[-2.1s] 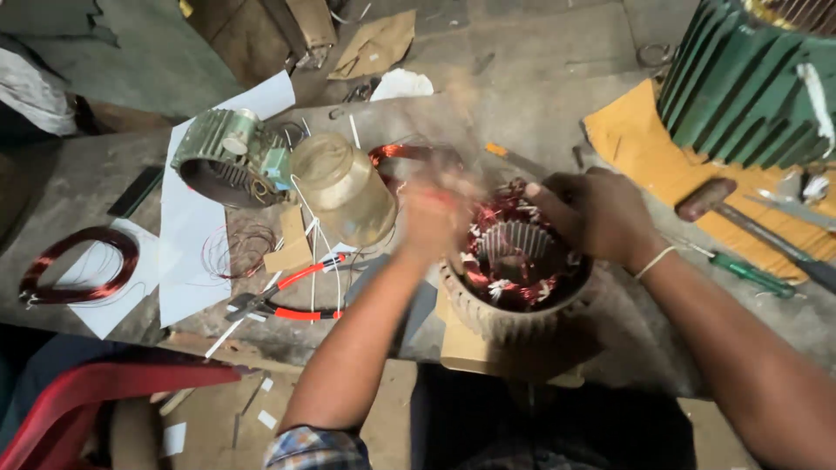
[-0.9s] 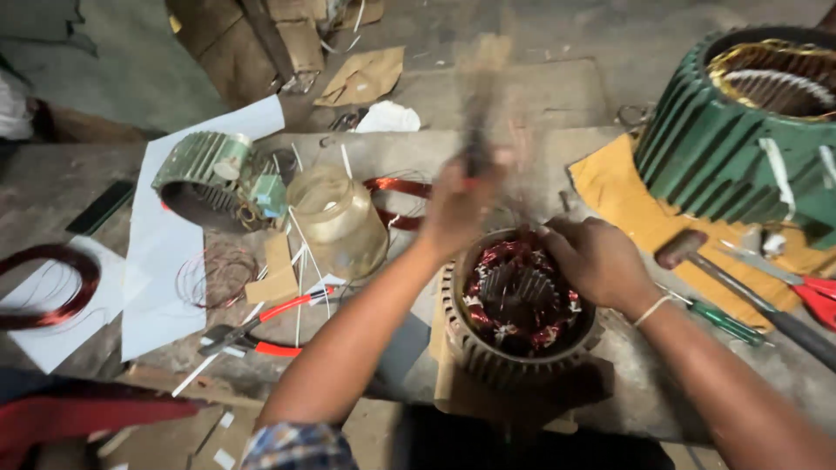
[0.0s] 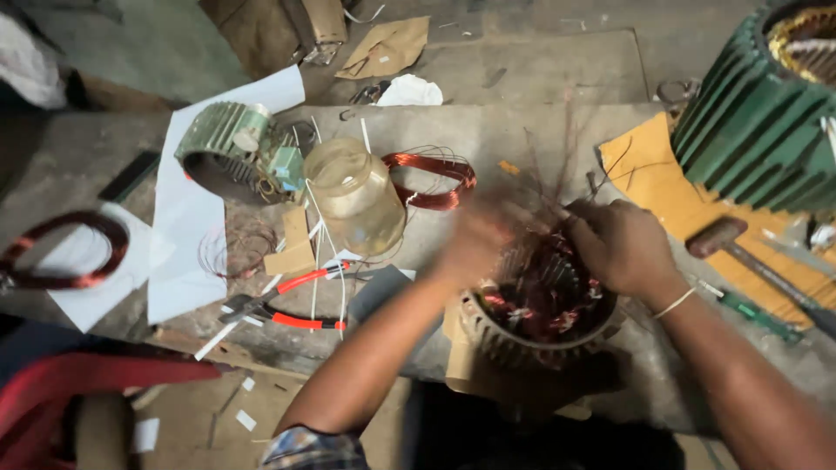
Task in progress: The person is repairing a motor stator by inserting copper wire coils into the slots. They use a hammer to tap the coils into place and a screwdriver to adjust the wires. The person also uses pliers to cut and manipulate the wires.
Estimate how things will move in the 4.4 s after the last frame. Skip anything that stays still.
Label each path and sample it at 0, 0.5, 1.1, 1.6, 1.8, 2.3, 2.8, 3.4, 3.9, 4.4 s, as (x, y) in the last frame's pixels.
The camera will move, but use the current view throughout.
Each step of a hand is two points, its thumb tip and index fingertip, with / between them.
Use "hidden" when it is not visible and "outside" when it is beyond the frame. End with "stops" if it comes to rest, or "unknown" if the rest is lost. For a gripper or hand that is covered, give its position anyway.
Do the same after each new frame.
wooden stick with red and black tape: (503, 209) (275, 197) outside (736, 49) (610, 95) (605, 135) (615, 136) (499, 201) (494, 155) (493, 294)
grey stator with copper windings: (539, 295) (539, 295) (539, 295) (539, 295) (512, 290) (493, 283) (500, 286) (488, 286) (478, 288) (469, 290)
left hand: (534, 220)/(530, 213) (341, 201)/(383, 205) (505, 102)/(516, 62) (576, 271)/(576, 250) (586, 279)/(583, 258) (581, 292)/(577, 278) (579, 312)/(583, 286) (572, 324)/(574, 295) (573, 314)/(571, 273) (588, 347)/(572, 285)
right hand: (576, 225)/(574, 214) (606, 198)/(600, 176) outside (691, 99)/(675, 84) (565, 138)/(555, 165) (541, 148)/(557, 160) (538, 178)/(543, 187) (483, 225)/(496, 228) (466, 239)/(474, 232) (476, 233)/(493, 233)

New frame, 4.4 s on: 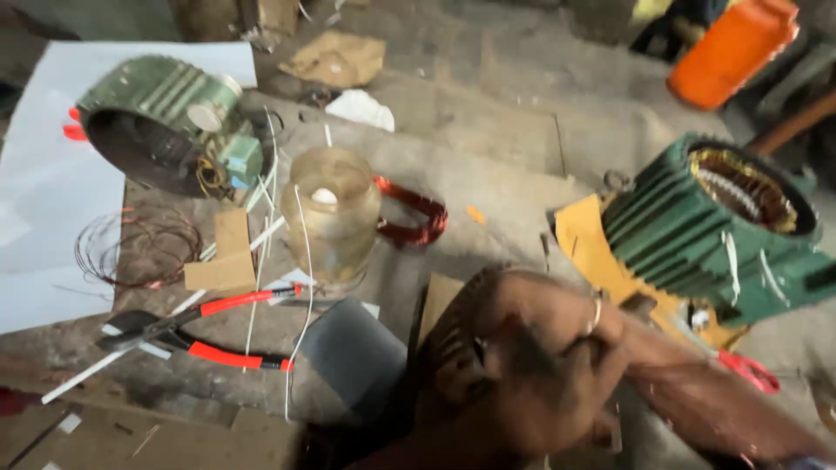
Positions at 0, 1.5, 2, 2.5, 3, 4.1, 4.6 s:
wooden stick with red and black tape: (522, 346) (692, 188) (606, 219) (603, 199) (605, 318) (599, 398) (599, 398)
hammer with black grip: (643, 311) (643, 311) (643, 311) (643, 311) (643, 311) (577, 272) (605, 271)
grey stator with copper windings: (490, 337) (518, 341) (517, 335) (525, 338) (533, 326) (503, 338) (508, 340)
left hand: (615, 410)/(614, 350) (619, 433)/(611, 369) (613, 393)/(610, 376) (618, 420)/(615, 374) (595, 368)/(614, 338) (594, 440)/(574, 365) (567, 393)/(577, 364)
right hand: (515, 281)/(527, 283) (602, 205)/(609, 243) (547, 230)/(559, 249) (547, 228)/(555, 239) (613, 346)/(611, 329) (587, 289)/(565, 254) (603, 287)/(588, 250)

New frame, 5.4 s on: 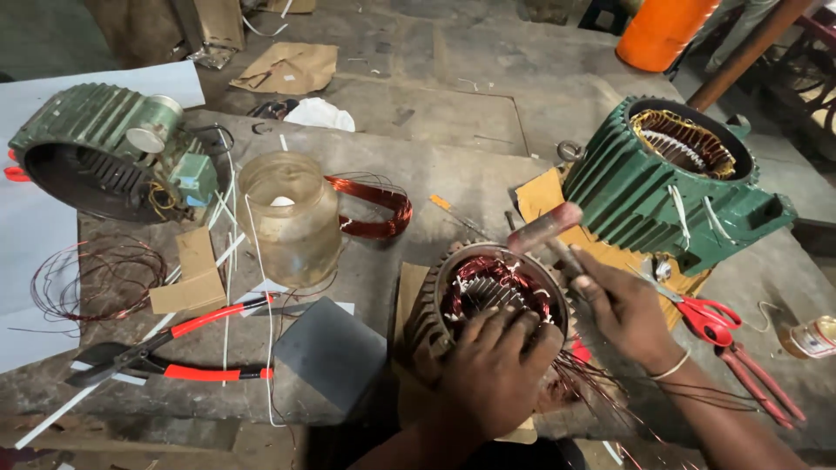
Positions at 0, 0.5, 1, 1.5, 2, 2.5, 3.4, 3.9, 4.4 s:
hammer with black grip: (581, 270) (559, 260) (597, 260) (647, 234) (574, 260) (546, 247) (579, 227) (674, 241) (656, 275)
left hand: (572, 390)/(549, 327) (571, 375)/(547, 317) (534, 368)/(545, 320) (497, 290)/(523, 261) (498, 239)/(499, 230) (497, 236)/(504, 221) (491, 230)/(496, 215) (564, 341)/(555, 230) (511, 278)/(514, 275)
right hand: (582, 279)/(579, 247) (569, 281)/(551, 244) (587, 262)/(585, 238) (642, 241)/(645, 219) (571, 282)/(592, 251) (554, 256)/(563, 232) (580, 235)/(584, 220) (675, 254)/(670, 244) (653, 279)/(643, 245)

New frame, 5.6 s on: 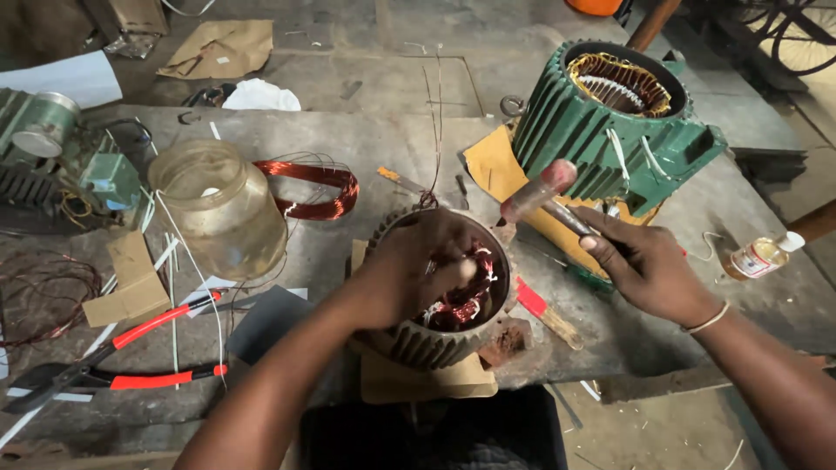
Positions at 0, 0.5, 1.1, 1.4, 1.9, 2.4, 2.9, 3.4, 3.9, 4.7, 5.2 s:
hammer with black grip: (588, 235) (614, 222) (570, 230) (564, 249) (593, 285) (559, 304) (574, 265) (558, 237) (562, 236) (547, 234) (559, 261)
left hand: (466, 272)/(461, 245) (478, 267)/(466, 251) (441, 292)/(443, 284) (465, 342)/(446, 285) (442, 188)/(435, 188) (441, 188)/(430, 192) (448, 237)/(442, 233) (427, 248)/(428, 245) (425, 256)/(424, 246) (417, 253)/(418, 244) (391, 241)/(394, 239)
right hand: (587, 243)/(580, 207) (611, 237)/(608, 201) (571, 240)/(549, 202) (579, 266)/(553, 231) (605, 296)/(581, 271) (574, 326)/(529, 282) (586, 287)/(560, 246) (559, 253)/(537, 219) (573, 257)/(546, 221) (560, 257)/(512, 222) (596, 266)/(525, 257)

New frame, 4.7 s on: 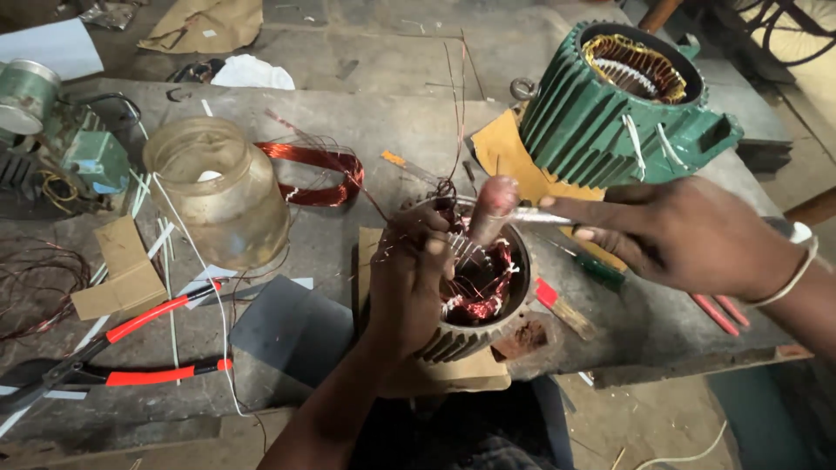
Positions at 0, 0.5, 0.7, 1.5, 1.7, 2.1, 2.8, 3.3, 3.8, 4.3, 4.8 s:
hammer with black grip: (575, 218) (576, 247) (602, 214) (551, 317) (542, 289) (488, 272) (646, 234) (668, 126) outside (333, 249) (330, 241)
grey stator with copper windings: (457, 277) (461, 278) (462, 277) (448, 281) (450, 281) (448, 282) (454, 266) (454, 266) (454, 266) (447, 259) (445, 261)
left hand: (438, 235)/(439, 225) (412, 222)/(413, 220) (414, 224)/(417, 217) (492, 186)/(472, 186) (489, 186)/(469, 185) (480, 166)/(476, 194) (491, 281)/(471, 257) (282, 238)/(237, 187) (178, 5)/(207, 49) (362, 265)/(365, 223) (357, 252)/(342, 256)
right hand: (587, 242)/(539, 205) (614, 253)/(542, 242) (607, 243)/(574, 206) (573, 355)/(549, 300) (561, 321)/(531, 261) (506, 317)/(459, 250) (638, 261)/(648, 208) (653, 155)/(661, 95) (507, 187)/(461, 162) (549, 351)/(488, 338) (552, 363)/(478, 342)

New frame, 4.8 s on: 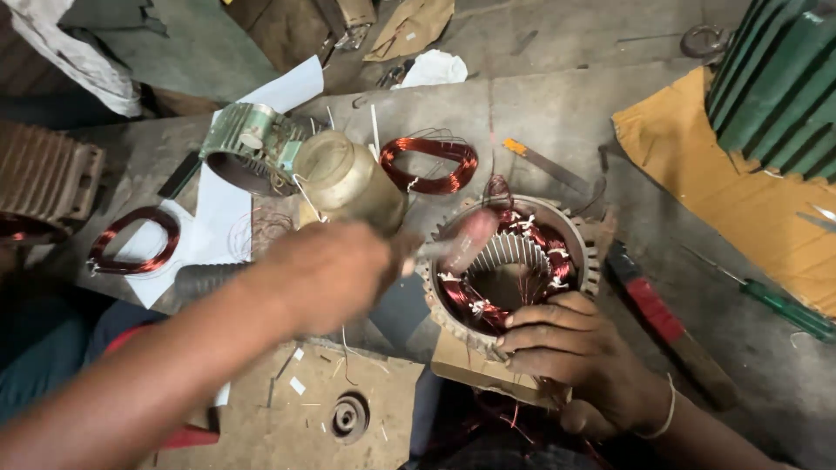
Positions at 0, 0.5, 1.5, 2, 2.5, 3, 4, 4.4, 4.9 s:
hammer with black grip: (359, 258) (404, 208) (401, 279) (632, 152) outside (769, 190) (611, 213) (605, 220) (609, 231)
grey stator with copper windings: (509, 277) (510, 272) (507, 265) (513, 298) (513, 298) (513, 298) (539, 287) (520, 283) (489, 293)
left hand: (372, 270)/(379, 269) (414, 226)/(429, 217) (423, 271)/(451, 254) (609, 186)/(617, 121) (509, 269)/(520, 256) (524, 222)/(524, 211) (464, 236)/(474, 227) (451, 235)/(466, 227) (461, 258)/(455, 209)
right hand: (562, 418)/(517, 368) (564, 424)/(517, 364) (579, 412)/(528, 363) (620, 226)/(618, 155) outside (729, 225)/(755, 174) (625, 198)/(549, 238) (637, 216)/(548, 221) (643, 243)/(549, 224)

